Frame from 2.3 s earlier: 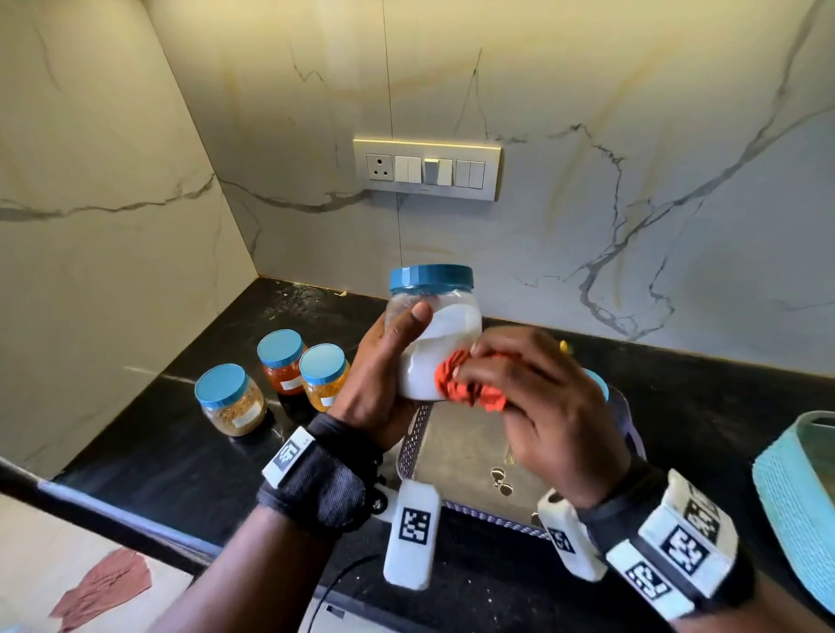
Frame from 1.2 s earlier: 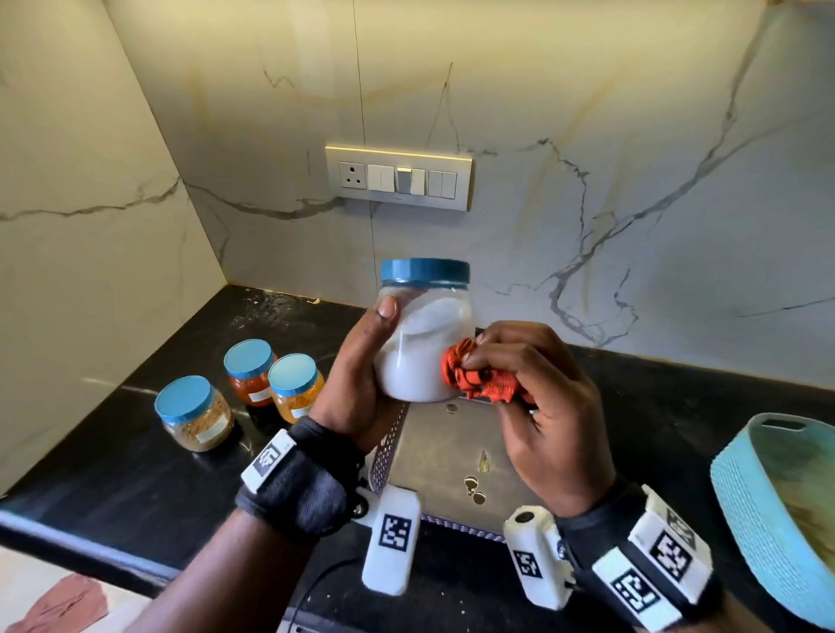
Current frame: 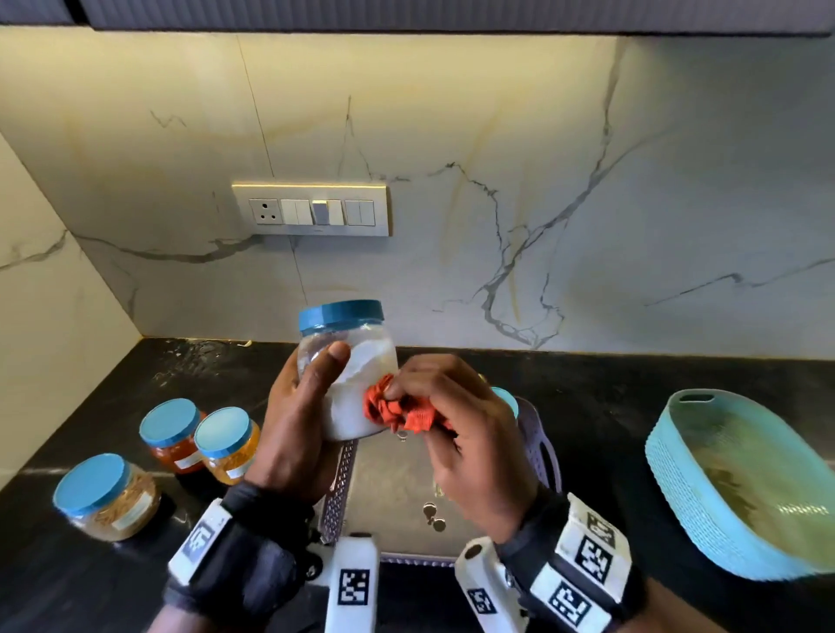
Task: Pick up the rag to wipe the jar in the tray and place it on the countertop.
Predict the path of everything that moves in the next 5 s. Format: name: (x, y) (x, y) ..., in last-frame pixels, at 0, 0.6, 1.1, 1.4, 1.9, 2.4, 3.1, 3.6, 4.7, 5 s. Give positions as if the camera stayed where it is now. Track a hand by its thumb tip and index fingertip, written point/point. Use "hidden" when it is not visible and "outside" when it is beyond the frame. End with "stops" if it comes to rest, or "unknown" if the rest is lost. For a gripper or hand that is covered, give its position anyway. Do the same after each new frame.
blue-lidded jar of white powder: (348, 369) (343, 370) (325, 375) (363, 385) (355, 396) (344, 402) (363, 387) (349, 388) (341, 402) (313, 396)
red-orange rag: (398, 406) (405, 420) (406, 418) (389, 433) (382, 442) (378, 463) (380, 431) (373, 422) (373, 362) (393, 373)
left hand: (344, 344)/(355, 336) (332, 345)/(364, 331) (297, 357)/(345, 332) (318, 366)/(371, 359) (349, 376)/(376, 365) (331, 378)/(363, 363) (319, 360)/(362, 356) (332, 368)/(377, 363) (337, 373)/(350, 355) (299, 377)/(334, 350)
right hand: (425, 410)/(397, 388) (429, 421)/(399, 402) (426, 420)/(396, 400) (416, 420)/(380, 417) (417, 432)/(376, 421) (409, 447)/(370, 441) (403, 415)/(369, 415) (409, 416)/(366, 402) (399, 367)/(363, 346) (394, 379)/(371, 354)

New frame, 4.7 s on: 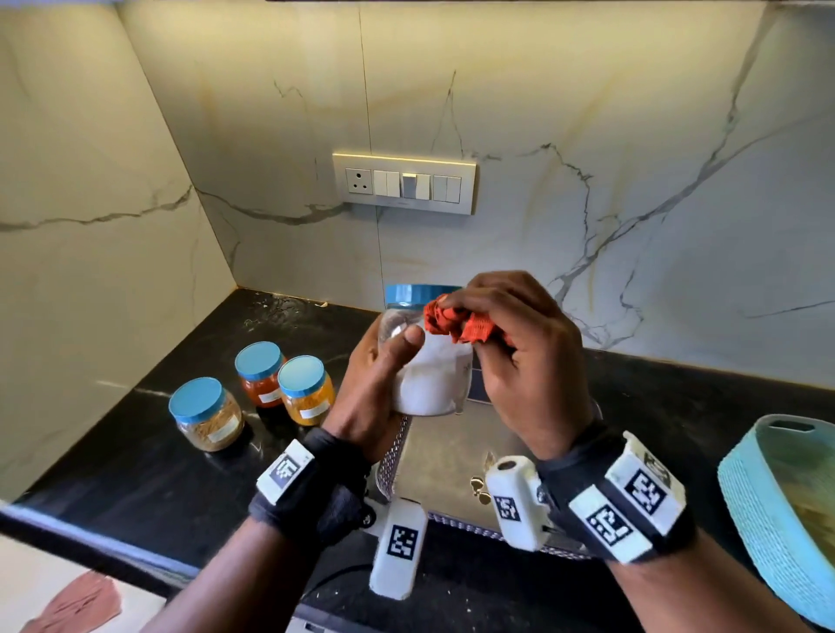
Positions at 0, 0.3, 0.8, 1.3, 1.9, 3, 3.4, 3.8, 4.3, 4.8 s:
blue-lidded jar of white powder: (427, 352) (402, 344) (315, 383) (253, 436) (255, 429) stops
blue-lidded jar of coriander powder: (557, 405) (557, 405) (557, 405) (557, 405) (557, 405) (557, 405) (550, 412) (547, 410) (475, 401) (452, 433)
red-orange rag: (458, 321) (473, 336) (372, 354) (339, 399) (346, 417) (626, 469) (676, 489) (694, 474) (605, 407) (515, 398)
left hand: (428, 325)/(435, 314) (395, 322)/(417, 310) (327, 361)/(321, 332) (266, 448)/(259, 390) (250, 441)/(260, 391) (540, 428)/(520, 369) (563, 437)/(538, 373) (568, 426)/(541, 378) (496, 399)/(464, 354) (471, 456)/(438, 389)
right hand: (481, 330)/(452, 305) (472, 343)/(456, 315) (383, 362)/(356, 336) (340, 406)/(322, 386) (347, 425)/(326, 408) (617, 469)/(608, 447) (667, 483)/(661, 460) (679, 465)/(684, 445) (596, 421)/(598, 384) (506, 415)/(507, 377)

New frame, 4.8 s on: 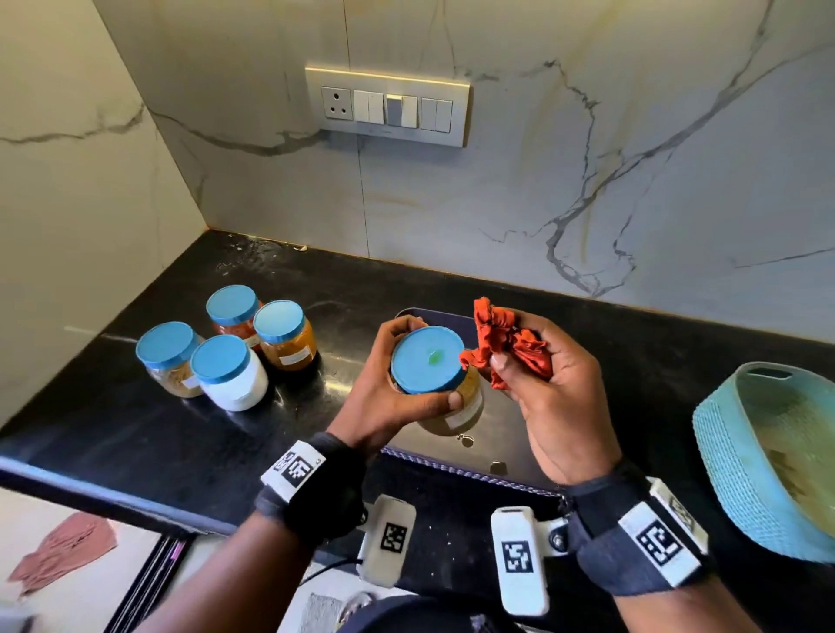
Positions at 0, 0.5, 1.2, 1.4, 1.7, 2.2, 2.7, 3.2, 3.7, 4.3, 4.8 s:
blue-lidded jar of coriander powder: (437, 378) (447, 389) (459, 376) (446, 350) (463, 360) (456, 351) (451, 341) (450, 348) (444, 334) (463, 350) (459, 345)
red-orange rag: (505, 342) (497, 346) (488, 355) (460, 375) (504, 346) (511, 362) (505, 364) (501, 372) (485, 373) (499, 321) (489, 352)
left hand: (456, 401)/(423, 334) (469, 415)/(448, 343) (486, 422)/(467, 333) (478, 403)/(462, 318) (486, 408)/(475, 319) (485, 397)/(466, 313) (478, 388)/(459, 303) (473, 393)/(458, 309) (473, 382)/(448, 297) (488, 399)/(475, 307) (490, 398)/(473, 305)
right hand: (494, 359)/(498, 320) (489, 360)/(484, 325) (505, 364)/(480, 337) (475, 383)/(452, 353) (527, 357)/(499, 330) (536, 368)/(499, 344) (532, 369)/(498, 349) (524, 380)/(490, 360) (487, 378)/(477, 357) (497, 320)/(492, 300) (504, 347)/(483, 334)

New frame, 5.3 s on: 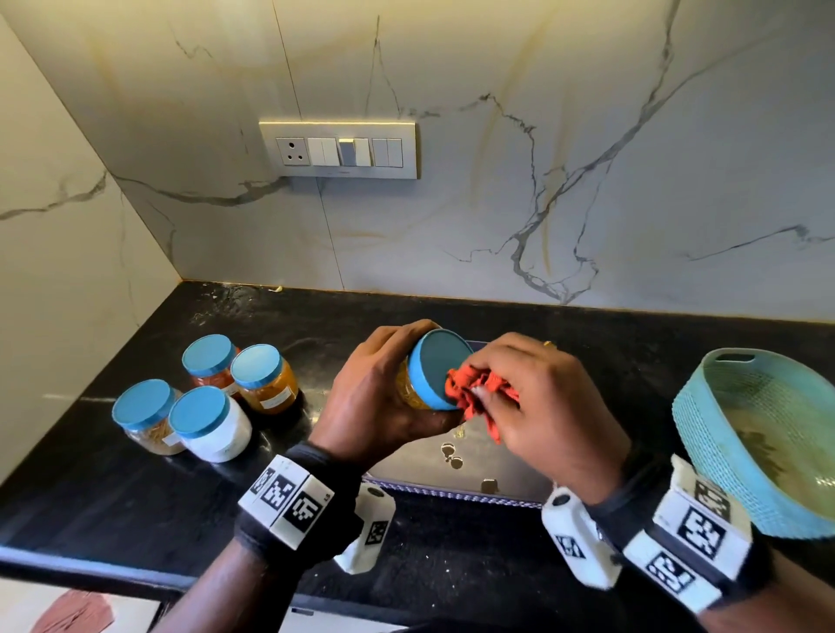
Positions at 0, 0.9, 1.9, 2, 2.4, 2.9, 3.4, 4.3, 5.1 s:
blue-lidded jar of coriander powder: (432, 372) (411, 365) (416, 371) (420, 364) (420, 357) (403, 343) (412, 345) (399, 334) (397, 313)
red-orange rag: (478, 392) (494, 358) (448, 341) (456, 326) (466, 308) (451, 362) (457, 315) (432, 368) (471, 318)
left hand: (467, 422)/(443, 331) (415, 328)/(419, 319) (413, 314)/(419, 317) (412, 307)/(421, 310) (411, 301)/(434, 311) (375, 285)/(419, 305) (411, 306)/(414, 305) (391, 295)/(400, 298) (385, 269)/(405, 275)
right hand: (481, 386)/(470, 373) (493, 355)/(472, 329) (464, 338)/(430, 329) (470, 322)/(441, 305) (476, 309)/(448, 293) (465, 384)/(431, 330) (450, 332)/(444, 293) (449, 376)/(422, 344) (463, 325)/(454, 303)

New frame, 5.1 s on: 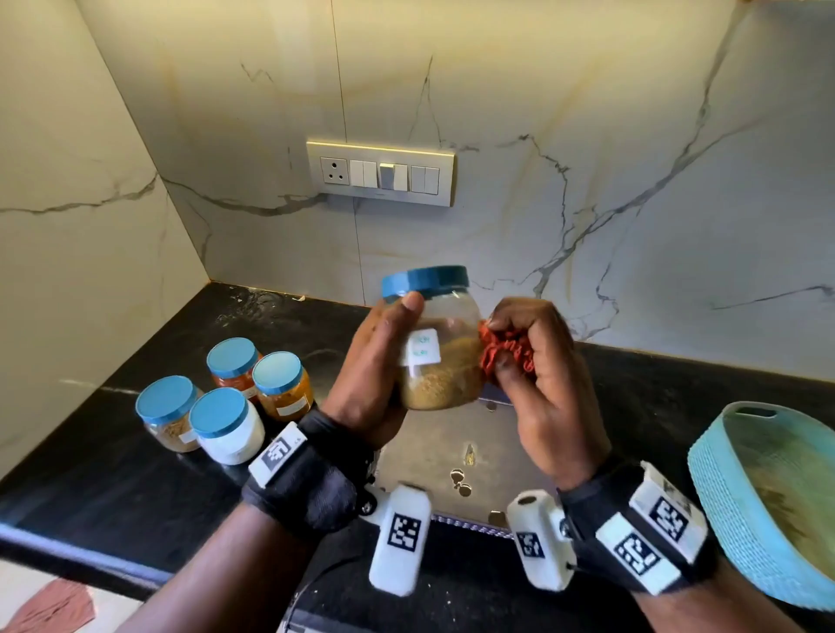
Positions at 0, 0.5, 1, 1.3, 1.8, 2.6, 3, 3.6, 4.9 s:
blue-lidded jar of coriander powder: (433, 338) (431, 370) (443, 369) (440, 348) (450, 353) (443, 358) (440, 359) (439, 342) (428, 349)
red-orange rag: (505, 350) (465, 395) (481, 362) (459, 408) (509, 346) (489, 380) (485, 379) (481, 356) (467, 362)
left hand: (431, 296)/(440, 301) (445, 339)/(432, 323) (450, 339)/(443, 321) (445, 314)/(437, 306) (452, 319)/(448, 303) (461, 339)/(445, 322) (456, 341)/(445, 319) (448, 322)/(440, 304) (434, 319)/(430, 314)
right hand: (497, 356)/(490, 334) (470, 401)/(455, 366) (479, 367)/(474, 346) (465, 408)/(454, 386) (499, 355)/(495, 339) (501, 390)/(479, 362) (493, 388)/(476, 363) (491, 365)/(475, 330) (479, 367)/(460, 337)

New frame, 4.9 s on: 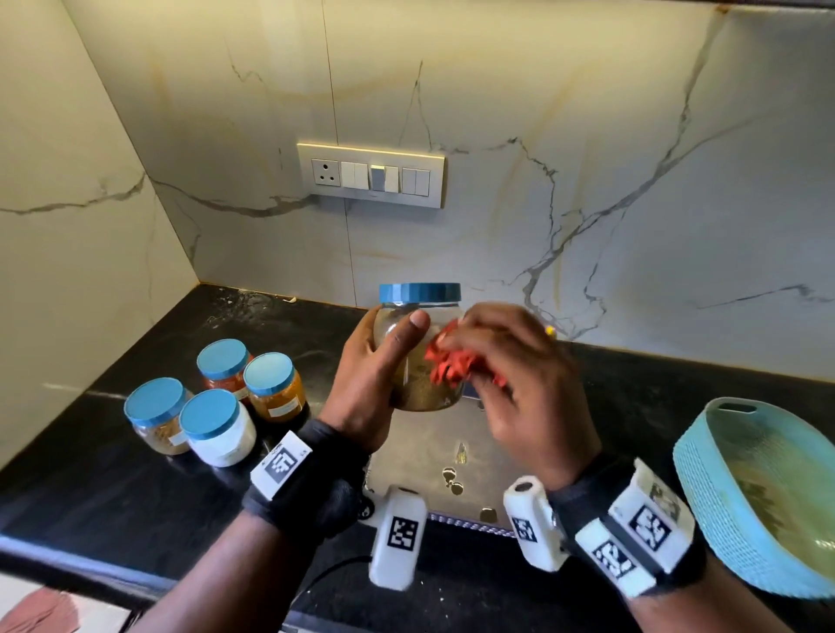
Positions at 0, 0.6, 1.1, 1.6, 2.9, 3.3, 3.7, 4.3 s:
blue-lidded jar of coriander powder: (420, 347) (409, 339) (407, 326) (419, 368) (398, 365) (382, 357) (343, 366) (399, 372)
red-orange rag: (458, 359) (453, 379) (458, 388) (484, 340) (429, 401) (409, 406) (403, 393) (456, 370)
left hand: (426, 317)/(421, 313) (411, 302)/(420, 299) (379, 294)/(412, 299) (426, 338)/(430, 321) (400, 336)/(409, 328) (393, 332)/(388, 318) (347, 348)/(344, 325) (412, 348)/(402, 328)
right hand: (470, 364)/(451, 334) (466, 382)/(446, 361) (468, 391)/(446, 375) (480, 345)/(470, 318) (438, 400)/(413, 398) (421, 408)/(396, 398) (402, 402)/(391, 376) (448, 377)/(440, 348)

